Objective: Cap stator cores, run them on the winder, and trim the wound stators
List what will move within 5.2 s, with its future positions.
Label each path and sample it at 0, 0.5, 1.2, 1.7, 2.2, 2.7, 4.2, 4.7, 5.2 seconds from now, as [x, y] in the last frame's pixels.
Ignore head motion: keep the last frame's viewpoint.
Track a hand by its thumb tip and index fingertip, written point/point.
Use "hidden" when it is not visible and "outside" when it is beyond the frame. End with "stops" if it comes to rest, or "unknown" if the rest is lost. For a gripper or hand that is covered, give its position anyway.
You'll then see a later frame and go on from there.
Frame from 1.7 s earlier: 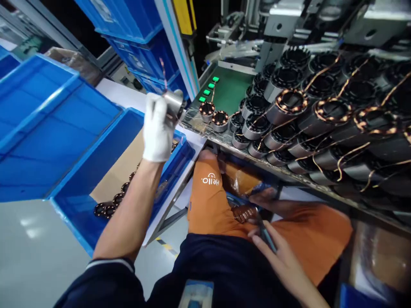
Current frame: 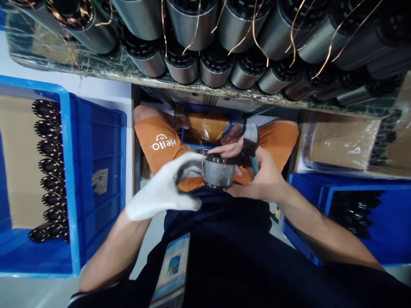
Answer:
teal-handled wire cutters: [252, 156] [253, 183] [246, 177] [245, 175] [239, 173] [238, 170] hidden [205, 171] [222, 172]
copper-wound stator: [218, 170] [214, 175] [218, 162] [217, 161] [213, 157] [214, 158] [4, 231] hidden hidden
left hand: [204, 207]/[215, 169] [235, 197]/[230, 175] [228, 163]/[217, 152] [227, 161]/[213, 153] [223, 155]/[208, 148] [219, 158]/[209, 150] [35, 220]/[24, 217] [25, 145]/outside unknown
right hand: [218, 192]/[222, 159] [261, 188]/[228, 167] [246, 178]/[221, 150] [247, 177]/[223, 149] [241, 174]/[220, 147] [229, 167]/[215, 151] unknown

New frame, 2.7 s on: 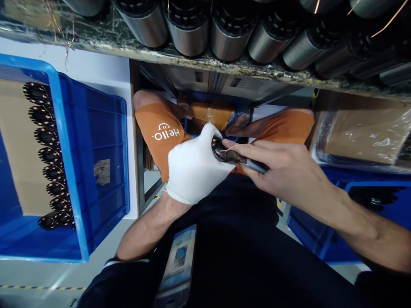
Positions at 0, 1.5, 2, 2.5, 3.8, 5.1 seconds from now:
teal-handled wire cutters: [249, 163] hidden [212, 163] [230, 164] [223, 132] [253, 167]
copper-wound stator: [222, 149] [18, 216] hidden hidden [30, 213] [30, 213]
copper-wound stator: outside outside outside hidden [196, 156] [219, 158]
left hand: [228, 149]/[217, 140] [42, 209]/[31, 205] [11, 131]/outside unknown

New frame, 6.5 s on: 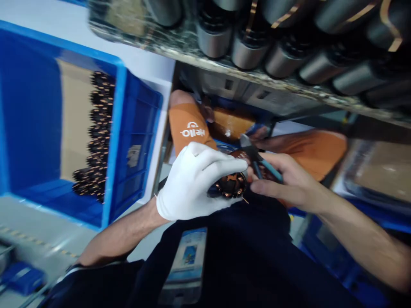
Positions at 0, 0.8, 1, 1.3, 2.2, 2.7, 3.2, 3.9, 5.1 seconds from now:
teal-handled wire cutters: [257, 158] [254, 167] [254, 168] [225, 175] [275, 170] [272, 173] [257, 134] [298, 169] [294, 173]
copper-wound stator: [230, 182] [67, 167] [68, 167] [71, 166] [83, 162] stops
copper-wound stator: [164, 11] [164, 11] [164, 11] [164, 11] [225, 146] [223, 155] [226, 142] [248, 164] [252, 160]
left hand: [236, 190]/[245, 167] [70, 174]/[83, 158] [76, 147]/[71, 127] [151, 32]/outside [270, 158]/[252, 128] [259, 166]/[249, 140] [243, 150]/[238, 124] [270, 193]/[272, 165] [269, 176]/[259, 162]

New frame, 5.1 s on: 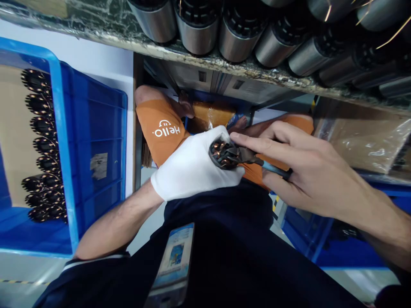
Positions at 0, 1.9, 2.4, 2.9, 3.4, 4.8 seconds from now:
teal-handled wire cutters: [260, 162] hidden [212, 177] [250, 163] [244, 166] [271, 167]
copper-wound stator: [224, 154] [7, 176] [10, 174] [14, 172] [19, 169] [19, 169]
copper-wound stator: hidden hidden hidden hidden [181, 153] [218, 160]
left hand: [240, 168]/[228, 156] [24, 165]/[27, 165] unknown

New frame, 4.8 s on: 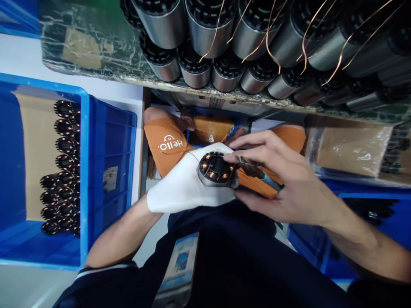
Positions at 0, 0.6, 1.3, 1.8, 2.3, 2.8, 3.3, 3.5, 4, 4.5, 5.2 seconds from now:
teal-handled wire cutters: [258, 174] [256, 174] [254, 175] [239, 138] [231, 143] [235, 150] [232, 152] [227, 151] [224, 164] [245, 161] [241, 175]
copper-wound stator: [216, 169] [218, 168] [227, 165] [217, 153] [220, 168] outside [25, 174] [29, 173] [40, 169] [51, 166] [51, 166]
copper-wound stator: outside outside outside outside outside outside outside outside outside [230, 47] [196, 171]
left hand: [237, 194]/[239, 168] [234, 186]/[230, 169] [232, 178]/[227, 170] [228, 143]/[227, 150] [224, 172]/[228, 152] [36, 145]/outside [43, 163]/[45, 161] [29, 147]/outside unknown

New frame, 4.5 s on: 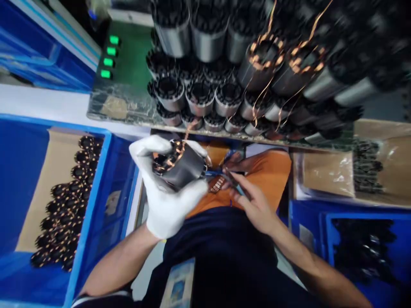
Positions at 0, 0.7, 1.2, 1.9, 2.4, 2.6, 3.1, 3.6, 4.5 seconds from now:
teal-handled wire cutters: [234, 184] [226, 196] [219, 170] [240, 191] [245, 206] [243, 208] [247, 200] stops
copper-wound stator: [209, 118] [189, 193] [197, 175] [212, 192] [216, 197] [216, 199] [213, 193] [214, 193] [222, 198]
right hand: [232, 196]/[223, 173] [225, 208]/[210, 184] [212, 176]/[206, 176] [223, 212]/[218, 190] [250, 204]/[224, 189] [252, 206]/[225, 191] [252, 203]/[223, 185] [247, 203]/[223, 190] [248, 201]/[222, 188]

